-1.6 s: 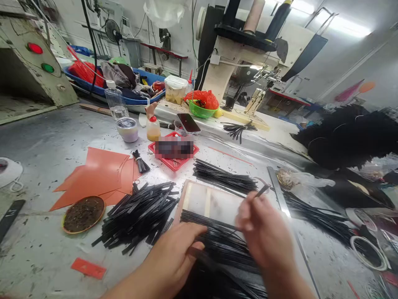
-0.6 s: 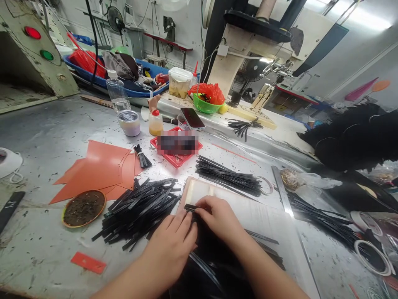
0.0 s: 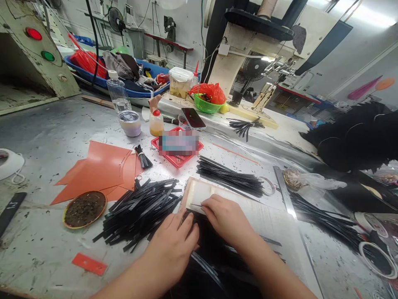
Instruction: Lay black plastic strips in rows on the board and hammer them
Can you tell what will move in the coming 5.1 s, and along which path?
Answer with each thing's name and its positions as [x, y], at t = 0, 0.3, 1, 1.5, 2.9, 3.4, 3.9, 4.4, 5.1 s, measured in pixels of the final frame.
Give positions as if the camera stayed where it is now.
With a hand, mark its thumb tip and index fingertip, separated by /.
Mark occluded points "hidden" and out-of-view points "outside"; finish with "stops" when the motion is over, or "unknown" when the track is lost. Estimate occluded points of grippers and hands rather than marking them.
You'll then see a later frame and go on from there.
left hand: [198, 239]/[199, 225] [199, 241]/[198, 226] [195, 233]/[196, 230] [203, 229]/[201, 227] [197, 235]/[198, 220] [197, 235]/[198, 221] [198, 229]/[200, 219] [198, 223]/[199, 220] [226, 230]/[235, 222]
right hand: [205, 206]/[201, 211] [198, 208]/[196, 210] [206, 210]/[208, 214] [216, 211]/[220, 217] [198, 206]/[197, 205] [197, 205]/[199, 206] [201, 205]/[201, 208] [218, 209]/[223, 213] [225, 230]/[209, 230]

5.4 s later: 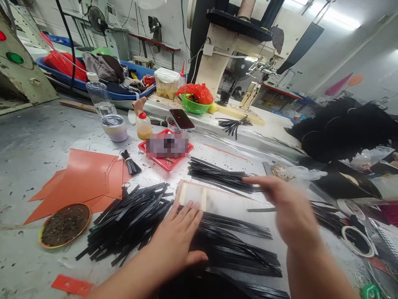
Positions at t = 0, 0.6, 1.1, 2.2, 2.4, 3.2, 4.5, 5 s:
black plastic strip: [280, 209] [222, 214] [224, 217] [227, 215] [216, 206] hidden hidden hidden
left hand: [206, 257]/[201, 213] [195, 244]/[188, 218] [193, 243]/[188, 218] [209, 255]/[205, 217] [213, 249]/[212, 215] [203, 252]/[212, 225] unknown
right hand: [265, 186]/[243, 184] [195, 201]/[194, 205] [193, 201]/[194, 207] [212, 207]/[215, 211] [229, 200]/[231, 199] [299, 226]/[299, 225] [300, 235]/[297, 230] [301, 216]/[300, 212]

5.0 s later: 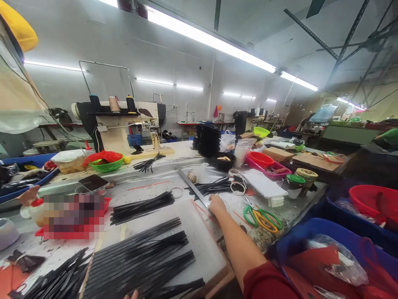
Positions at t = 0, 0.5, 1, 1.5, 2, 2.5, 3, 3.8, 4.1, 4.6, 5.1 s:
long orange template strip: hidden hidden outside outside outside outside outside outside outside outside [149, 295]
thin white marking pen: hidden hidden outside outside outside outside outside outside outside outside [116, 292]

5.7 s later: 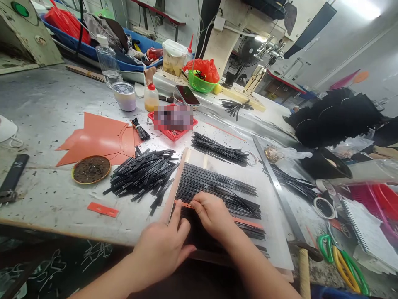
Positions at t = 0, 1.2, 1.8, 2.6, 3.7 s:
long orange template strip: [219, 214] [222, 202] [219, 189] stops
thin white marking pen: [205, 208] [221, 204] [220, 195] [213, 173] [215, 190]
left hand: [185, 242]/[180, 227] [188, 221]/[182, 211] [197, 210]/[186, 199] [193, 210]/[183, 200] [195, 206]/[187, 194]
right hand: [193, 200]/[191, 208] [214, 199]/[211, 201] [215, 185]/[211, 187] [201, 173]/[200, 180] [211, 187]/[207, 187]

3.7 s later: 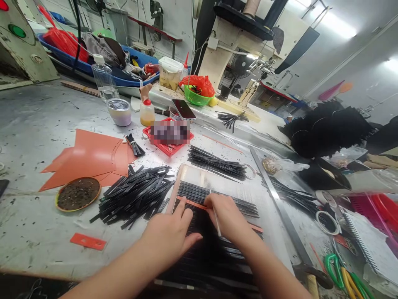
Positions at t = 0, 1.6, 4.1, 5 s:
long steel ruler: [275, 196] [275, 196] [273, 188] [177, 235]
long orange template strip: [218, 213] [216, 196] [288, 230] [288, 230]
thin white marking pen: [215, 213] [211, 176] [285, 229] outside
left hand: [194, 233]/[185, 217] [193, 208]/[184, 198] unknown
right hand: [210, 208]/[206, 209] [202, 173]/[197, 179] [278, 222]/[282, 217] outside

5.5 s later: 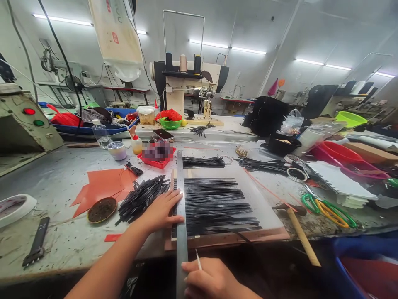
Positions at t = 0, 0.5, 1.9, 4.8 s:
long steel ruler: [182, 218] [182, 217] [183, 217] [185, 208]
left hand: [182, 219]/[183, 195] [183, 218]/[183, 194] [183, 229]/[184, 194] [185, 233]/[186, 195]
right hand: [188, 293]/[184, 288] [189, 289]/[186, 287] [189, 290]/[187, 288] [194, 269]/[191, 271]

